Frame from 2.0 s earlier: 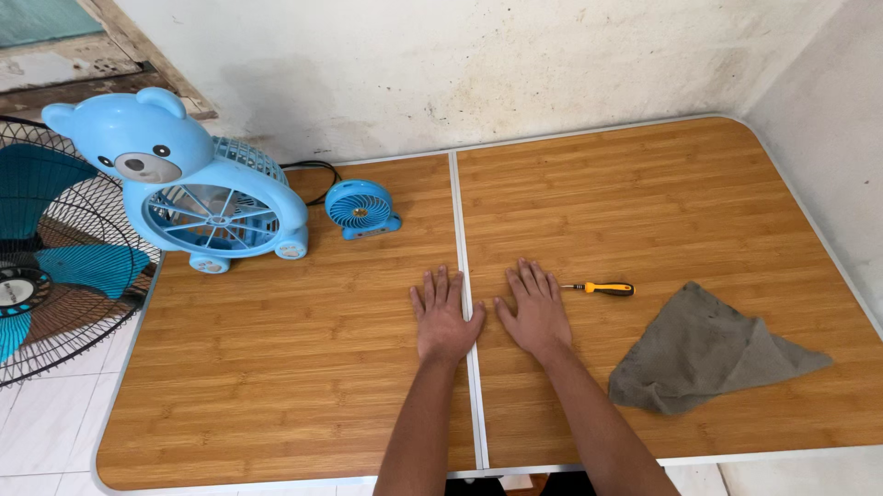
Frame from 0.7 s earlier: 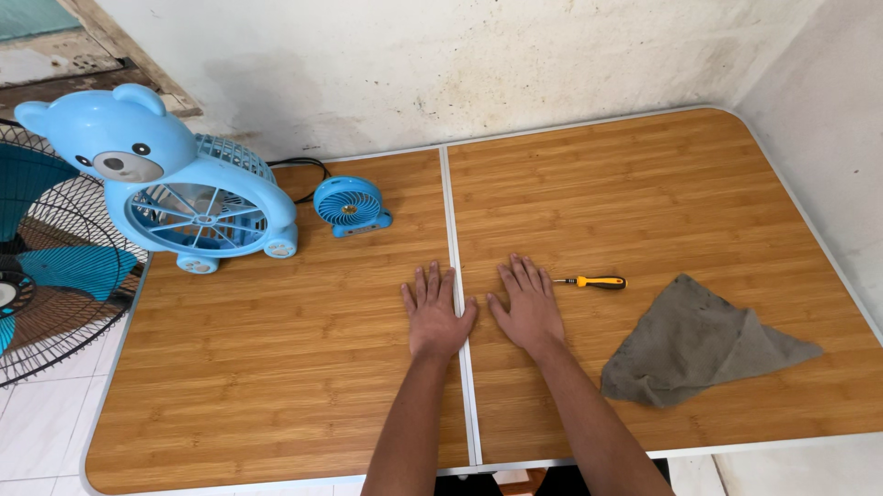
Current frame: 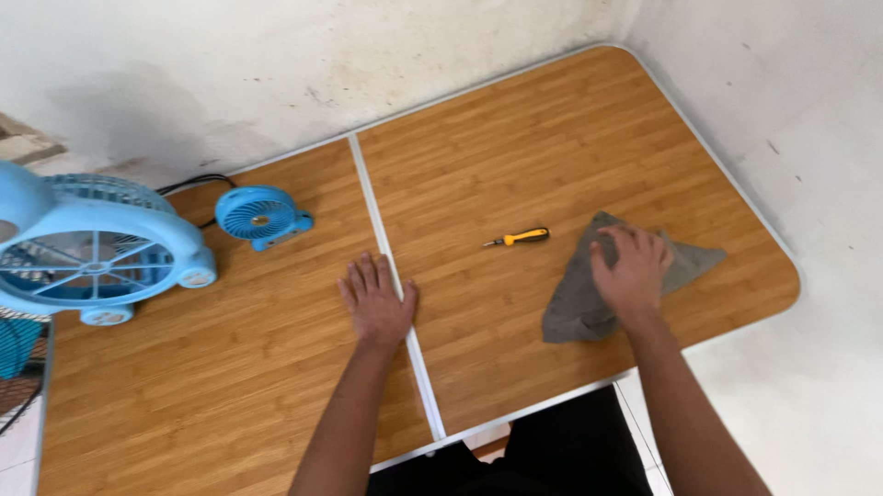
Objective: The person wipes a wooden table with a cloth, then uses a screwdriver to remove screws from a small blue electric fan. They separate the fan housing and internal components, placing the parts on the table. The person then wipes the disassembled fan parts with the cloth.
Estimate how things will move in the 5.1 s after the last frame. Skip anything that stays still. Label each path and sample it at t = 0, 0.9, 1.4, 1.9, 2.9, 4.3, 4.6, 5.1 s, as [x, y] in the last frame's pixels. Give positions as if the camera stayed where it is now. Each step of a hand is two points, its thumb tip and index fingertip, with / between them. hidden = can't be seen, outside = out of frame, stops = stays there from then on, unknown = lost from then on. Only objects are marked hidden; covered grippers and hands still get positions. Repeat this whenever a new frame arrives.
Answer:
grey cloth: [614, 278] [598, 299] [515, 302] [371, 243] [386, 312] [397, 290] [395, 300] [390, 312]
left hand: [410, 280]/[377, 254] [546, 305]/[535, 299] [451, 333]/[443, 332] [316, 304]/[314, 288] [356, 397]/[358, 374] [392, 326]/[368, 296] [398, 340]/[367, 311] [347, 345]/[309, 324]
right hand: [596, 246]/[604, 231] [626, 273]/[638, 277] [544, 252]/[550, 261] [442, 243]/[439, 231] [452, 349]/[453, 337] [417, 302]/[428, 261] [450, 293]/[473, 263] [450, 273]/[453, 270]

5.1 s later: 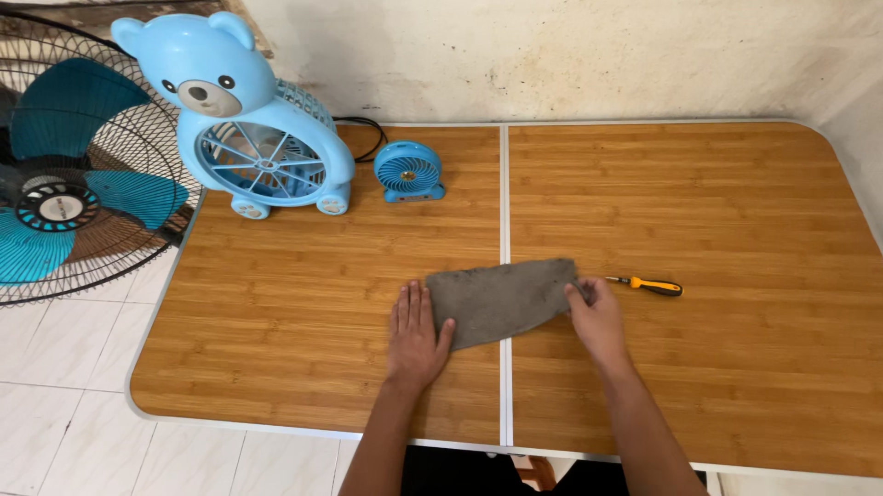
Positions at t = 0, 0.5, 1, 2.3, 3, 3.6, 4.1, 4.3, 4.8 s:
grey cloth: [501, 300] [463, 301] [449, 308] [463, 308] [473, 306] [474, 315] [479, 314] [472, 321] [465, 316]
left hand: [453, 316]/[422, 283] [428, 311]/[415, 288] [436, 316]/[409, 278] [446, 350]/[446, 316] [463, 313]/[456, 283] [480, 332]/[456, 294] [467, 348]/[452, 309] [472, 354]/[453, 315] [465, 357]/[449, 311]
right hand: [569, 285]/[570, 284] [443, 299]/[449, 270] [463, 315]/[477, 291] [500, 344]/[500, 326] [492, 304]/[505, 284] [501, 324]/[517, 323] [497, 311]/[506, 289] [480, 339]/[473, 315] [460, 361]/[466, 323]

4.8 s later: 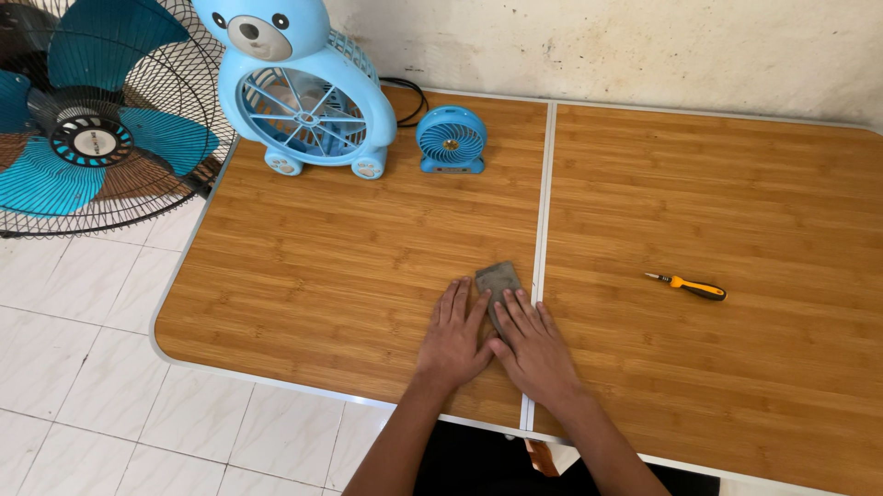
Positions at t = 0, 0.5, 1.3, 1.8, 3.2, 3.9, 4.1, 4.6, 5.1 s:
grey cloth: [501, 296] [502, 301] [637, 328] [757, 359] [773, 375] stops
small blue fan: [451, 139] [451, 139] [451, 139] [451, 139] [451, 139] [441, 143] [443, 151] [509, 185] [574, 226]
left hand: [496, 337]/[483, 289] [500, 331]/[484, 288] [593, 363]/[592, 319] [692, 389]/[701, 330] [441, 191]/[407, 151] [449, 182]/[430, 161] [456, 188]/[432, 173] [523, 210]/[507, 186] [549, 234]/[523, 210]
right hand: [491, 340]/[499, 303] [512, 329]/[511, 313] [655, 329]/[663, 312] [758, 376]/[784, 362] [470, 171]/[501, 135] [451, 174]/[470, 158] [454, 184]/[471, 171] [524, 231]/[545, 214] [619, 274]/[633, 260]

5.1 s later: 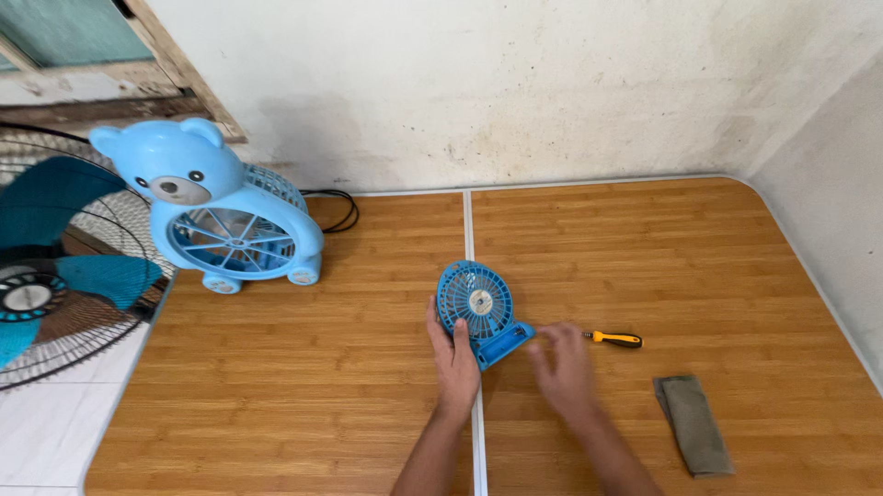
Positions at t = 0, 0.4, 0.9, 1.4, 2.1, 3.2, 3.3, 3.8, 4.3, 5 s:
small blue fan: [479, 310] [480, 344] [495, 351] [508, 351] [509, 345] stops
yellow and black screwdriver: [610, 338] [600, 335] [587, 319] [554, 282] [539, 284] [531, 284] [531, 284] [530, 289] [512, 289] [515, 284]
left hand: [457, 321]/[434, 301] [459, 346]/[437, 324] [475, 358]/[453, 318] [498, 355]/[482, 307] [500, 350]/[482, 303] [500, 347]/[483, 303] [500, 346]/[483, 302] [501, 346]/[484, 302] [501, 347]/[483, 301] [497, 343]/[490, 304]
right hand: [530, 345]/[541, 329] [614, 351]/[622, 331] [602, 314]/[589, 315] [551, 284]/[546, 280] [523, 288]/[525, 286] [515, 290]/[521, 288] [515, 291]/[521, 289] [511, 298]/[539, 267] [498, 300]/[515, 271] [508, 289]/[515, 272]

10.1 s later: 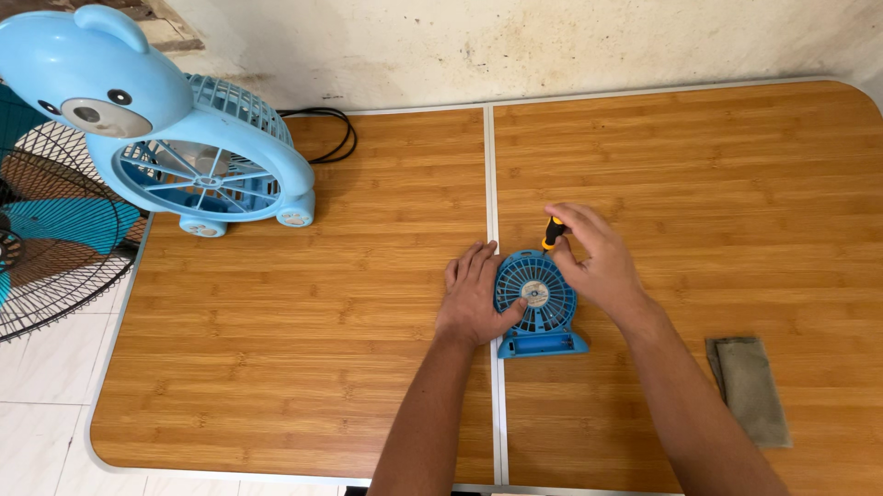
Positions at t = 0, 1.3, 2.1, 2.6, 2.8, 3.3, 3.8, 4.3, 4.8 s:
yellow and black screwdriver: [553, 233] [554, 231] [546, 233] [586, 219] [590, 228] [559, 248] [549, 243] [560, 246] hidden
right hand: [554, 242]/[548, 206] [547, 240]/[547, 206] [543, 250]/[537, 212] [580, 233]/[576, 199] [574, 230]/[570, 223] [540, 252]/[552, 252] [540, 253]/[553, 254] [545, 256]/[543, 248] [550, 257]/[543, 248]

